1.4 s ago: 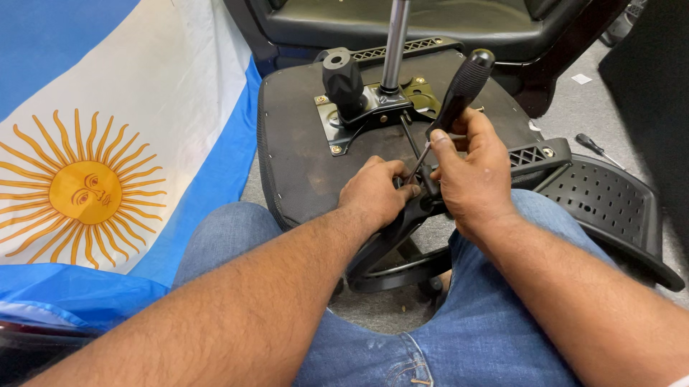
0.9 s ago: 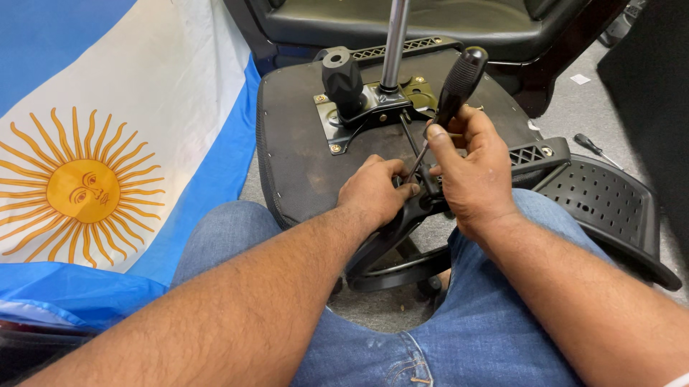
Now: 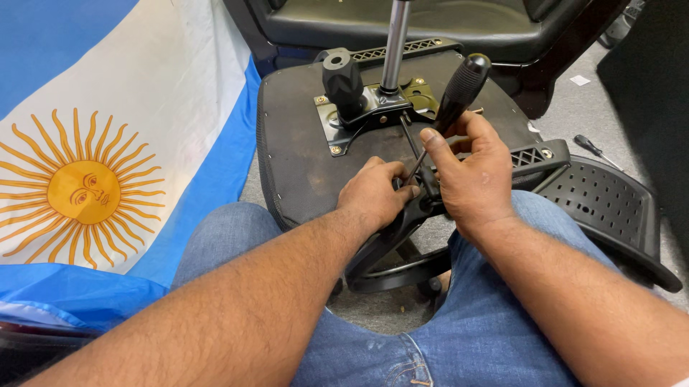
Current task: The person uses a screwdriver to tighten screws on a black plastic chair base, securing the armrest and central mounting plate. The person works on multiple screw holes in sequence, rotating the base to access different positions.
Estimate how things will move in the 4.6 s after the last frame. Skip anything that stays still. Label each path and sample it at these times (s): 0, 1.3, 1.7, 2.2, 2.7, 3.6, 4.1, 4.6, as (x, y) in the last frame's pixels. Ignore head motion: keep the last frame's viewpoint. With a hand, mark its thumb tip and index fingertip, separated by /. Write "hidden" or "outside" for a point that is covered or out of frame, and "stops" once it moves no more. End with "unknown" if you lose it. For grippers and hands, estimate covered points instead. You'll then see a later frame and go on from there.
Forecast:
large black-handled screwdriver: (447, 116) (448, 116) (449, 115) (446, 112) (473, 111) (436, 119) stops
left hand: (417, 192)/(406, 183) (417, 194)/(402, 184) (415, 194)/(403, 183) (419, 190)/(407, 177) (435, 189)/(421, 179) (407, 194)/(398, 179) stops
right hand: (425, 135)/(434, 125) (438, 130)/(440, 111) (440, 127)/(436, 117) (430, 135)/(438, 126) (460, 124)/(462, 106) (414, 143)/(424, 133) (425, 134)/(429, 116) (422, 139)/(429, 128)

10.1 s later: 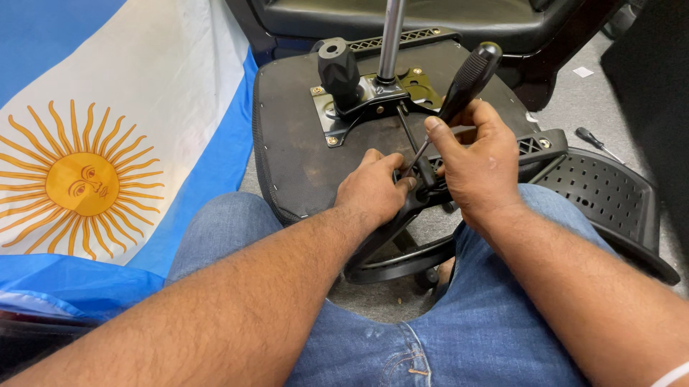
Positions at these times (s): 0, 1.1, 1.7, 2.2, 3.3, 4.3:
large black-handled screwdriver: (452, 105) (450, 105) (453, 106) (451, 104) (467, 99) (454, 107)
right hand: (431, 124)/(441, 120) (429, 125)/(443, 111) (436, 121)/(440, 104) (431, 123)/(442, 109) (452, 115)/(459, 100) (434, 124)/(450, 107)

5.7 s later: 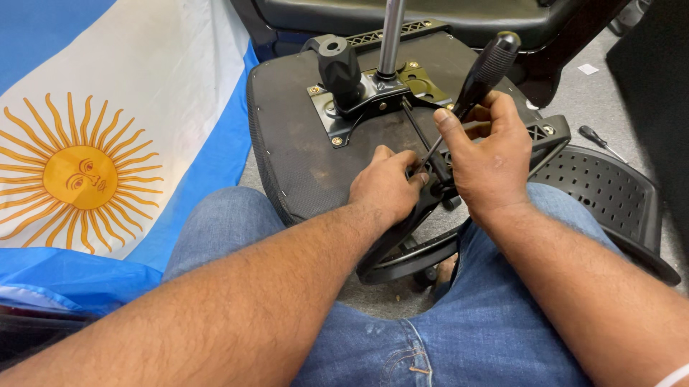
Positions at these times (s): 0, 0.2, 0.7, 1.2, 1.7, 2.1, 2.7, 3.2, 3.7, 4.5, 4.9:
large black-handled screwdriver: (466, 100) (470, 101) (467, 101) (457, 105) (454, 105) (457, 107) (470, 100) (455, 102) (454, 102) (454, 105) (447, 95)
left hand: (426, 179)/(415, 165) (427, 181)/(417, 169) (424, 181)/(414, 171) (413, 183)/(405, 171) (413, 184)/(403, 172) (415, 186)/(405, 173) (421, 183)/(414, 171) stops
right hand: (441, 114)/(462, 104) (448, 109)/(465, 102) (445, 117)/(460, 108) (438, 121)/(456, 102) (438, 121)/(453, 107) (439, 121)/(457, 111) (454, 113)/(462, 104) (443, 119)/(449, 91) (442, 117)/(447, 85) (436, 124)/(441, 106) (444, 112)/(435, 100)

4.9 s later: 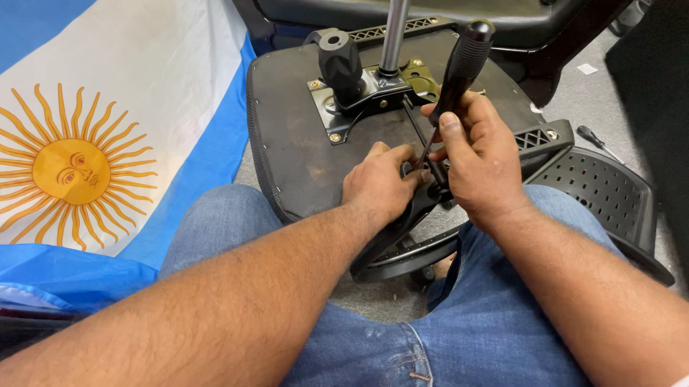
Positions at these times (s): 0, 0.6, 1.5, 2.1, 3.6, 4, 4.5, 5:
left hand: (428, 178)/(414, 169) (425, 179)/(415, 168) (424, 174)/(415, 168) (424, 172)/(418, 164) (428, 170)/(420, 162) (426, 176)/(416, 167) (422, 179)/(418, 163) (420, 167)/(417, 163)
right hand: (446, 114)/(437, 102) (447, 114)/(438, 100) (435, 122)/(439, 101) (439, 117)/(439, 98) (447, 111)/(448, 92) (442, 111)/(439, 96) (448, 115)/(451, 89) (437, 115)/(441, 94)

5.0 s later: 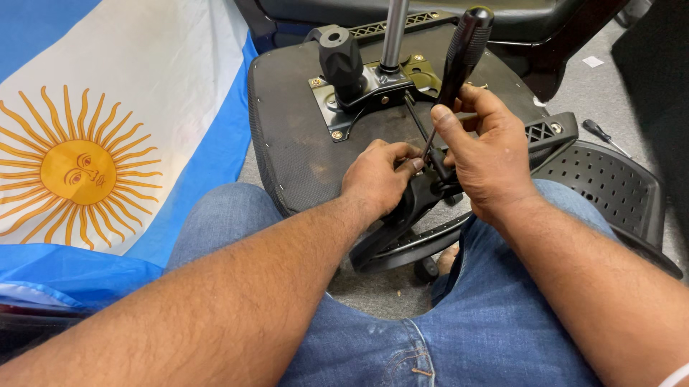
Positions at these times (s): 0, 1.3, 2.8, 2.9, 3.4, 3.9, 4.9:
right hand: (438, 112)/(443, 91) (432, 115)/(434, 97) (436, 110)/(447, 104) (439, 106)/(439, 99) stops

